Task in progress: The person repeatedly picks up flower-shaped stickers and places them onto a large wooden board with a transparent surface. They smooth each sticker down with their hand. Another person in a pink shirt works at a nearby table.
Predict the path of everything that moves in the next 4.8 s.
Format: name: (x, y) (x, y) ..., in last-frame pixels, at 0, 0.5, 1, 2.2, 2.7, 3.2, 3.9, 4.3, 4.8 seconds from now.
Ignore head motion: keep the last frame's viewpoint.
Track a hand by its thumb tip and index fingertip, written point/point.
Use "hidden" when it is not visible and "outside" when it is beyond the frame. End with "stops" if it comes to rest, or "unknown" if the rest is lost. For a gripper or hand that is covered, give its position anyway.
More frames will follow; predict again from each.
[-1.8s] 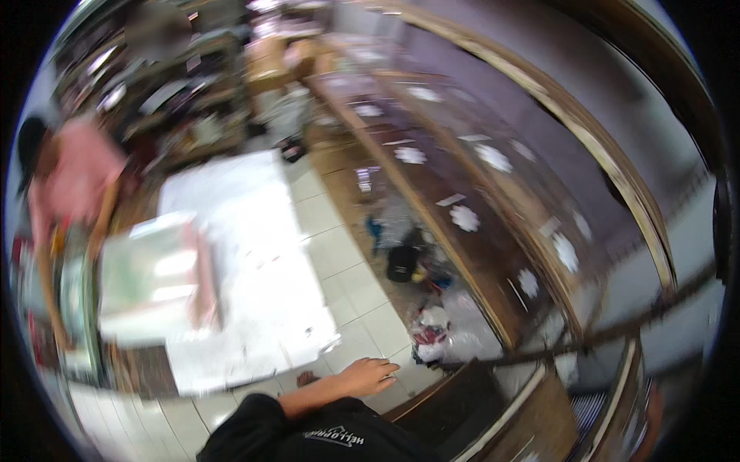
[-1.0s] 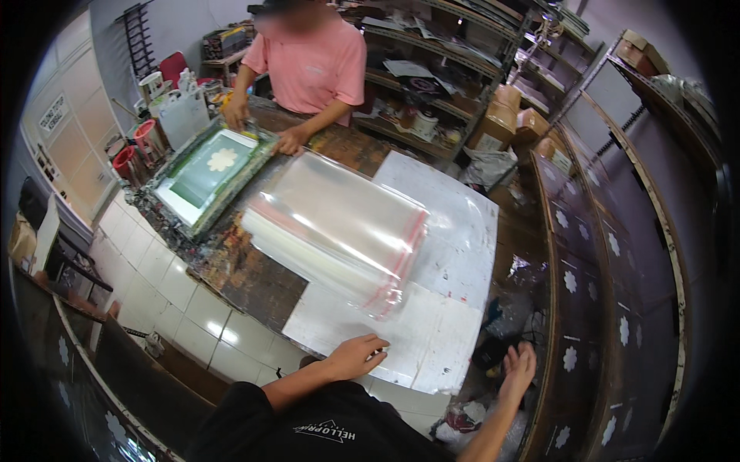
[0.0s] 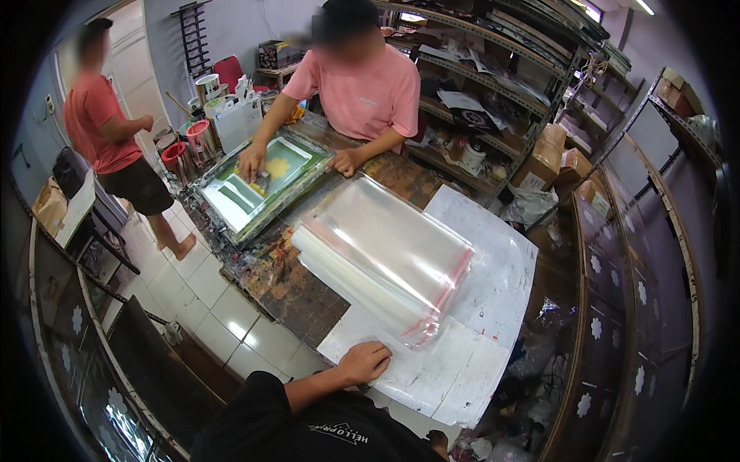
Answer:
clear plastic sheet with white flower print: hidden hidden (286, 178) (364, 236) (459, 328) (556, 429) hidden hidden hidden
left hand: (388, 361)/(389, 356) (386, 360)/(386, 355) (384, 358)/(385, 353) (390, 267)/(387, 263) (472, 380)/(490, 364) (525, 444)/(558, 415) outside outside outside
right hand: (430, 431)/(428, 429) (421, 428)/(420, 428) (429, 431)/(429, 432) (420, 432)/(419, 431) (497, 421)/(512, 400) (590, 451)/(591, 440) unknown

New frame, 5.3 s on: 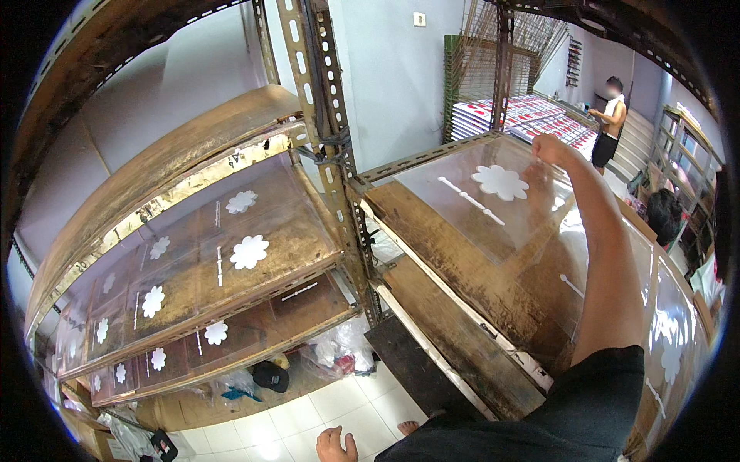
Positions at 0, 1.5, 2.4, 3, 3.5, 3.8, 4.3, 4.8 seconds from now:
right hand: (535, 151)/(536, 152) (351, 454)/(356, 454) outside outside outside outside outside (580, 376)/(552, 368)

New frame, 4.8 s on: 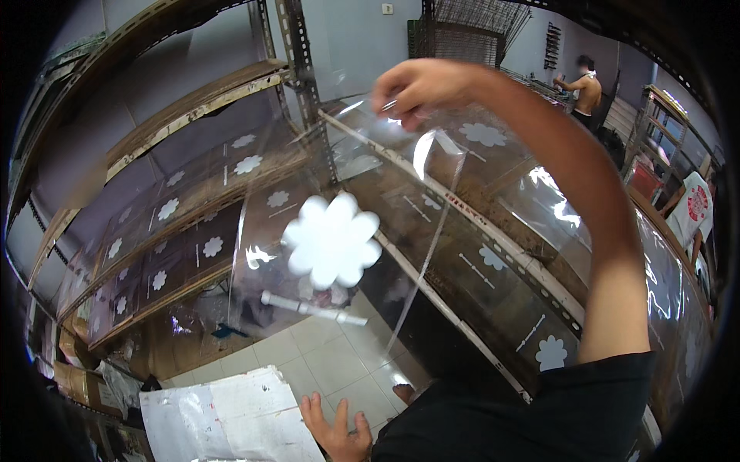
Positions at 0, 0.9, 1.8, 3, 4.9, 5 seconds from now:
clear plastic sheet with white flower print: (332, 240) (482, 151) (485, 147) (472, 139) hidden hidden
left hand: (357, 414)/(344, 402) (363, 325)/(419, 314) (364, 307)/(426, 335) (339, 401)/(352, 398) outside outside
right hand: (389, 118)/(375, 119) (524, 121)/(522, 121) (521, 99)/(523, 100) (530, 137)/(527, 137) (431, 386)/(431, 385) (428, 387)/(427, 385)

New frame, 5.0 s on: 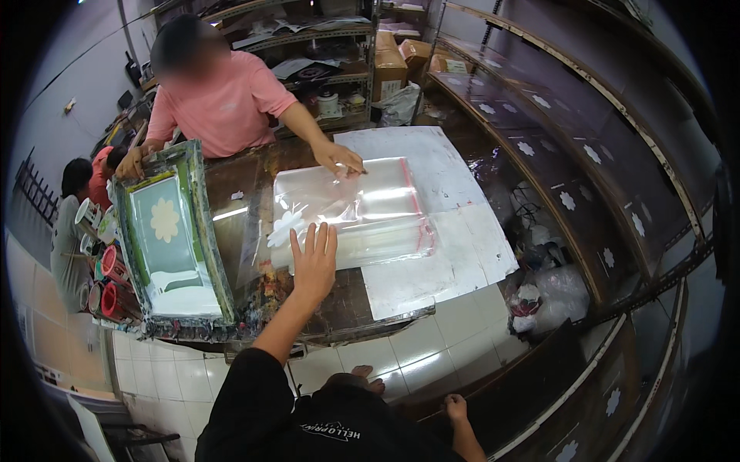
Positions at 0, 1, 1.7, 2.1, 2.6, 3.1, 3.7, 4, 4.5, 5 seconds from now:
clear plastic sheet with white flower print: (294, 225) (515, 347) hidden hidden hidden hidden hidden hidden hidden hidden
left hand: (331, 258)/(331, 235) (456, 425)/(477, 408) (417, 389)/(425, 384) (396, 387)/(400, 382) (395, 385)/(399, 382) (386, 378)/(392, 376) (393, 387)/(400, 384) (378, 384)/(385, 381) (321, 361)/(328, 355) (319, 359)/(322, 337)
right hand: (447, 398)/(446, 397) (587, 311)/(578, 298) unknown

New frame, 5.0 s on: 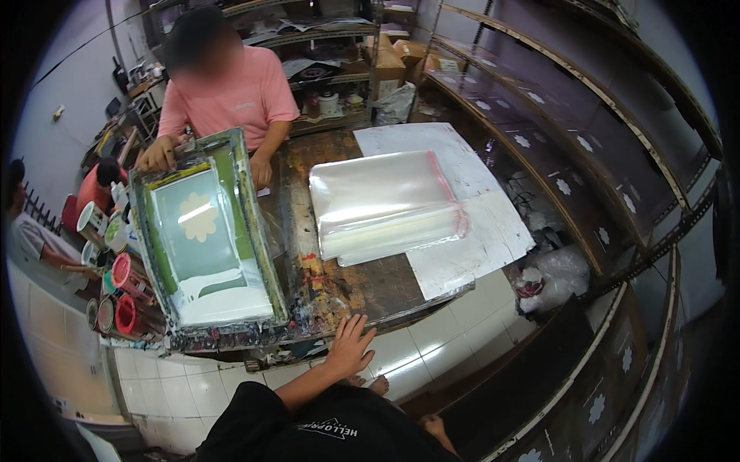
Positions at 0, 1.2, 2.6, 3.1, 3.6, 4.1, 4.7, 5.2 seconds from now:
left hand: (372, 351)/(374, 329) (428, 299)/(438, 282) (418, 397)/(429, 390) (409, 397)/(417, 389) (393, 389)/(399, 383) (395, 388)/(401, 383) (396, 393)/(402, 386) (402, 388)/(409, 382)
right hand: (422, 418)/(421, 417) (488, 328)/(478, 314) unknown

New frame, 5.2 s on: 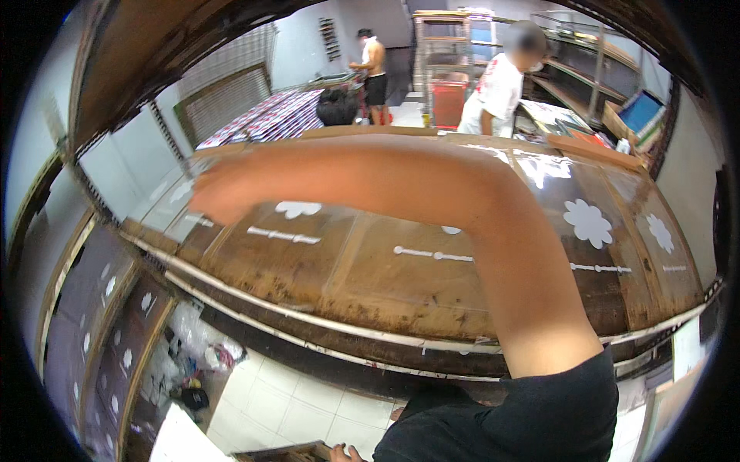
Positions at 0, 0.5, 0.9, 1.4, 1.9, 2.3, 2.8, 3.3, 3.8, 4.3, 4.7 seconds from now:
clear plastic sheet with white flower print: hidden hidden hidden hidden hidden hidden hidden hidden outside outside (274, 455)
left hand: (352, 446)/(344, 443) outside outside outside outside outside outside unknown
right hand: (222, 210)/(218, 208) outside (298, 435)/(301, 438) (372, 405)/(375, 405) (382, 416)/(388, 414) (347, 417)/(343, 414) (339, 397)/(339, 398) (331, 390)/(331, 391) (328, 400)/(326, 401) (239, 452)/(241, 452) (262, 424)/(254, 425)

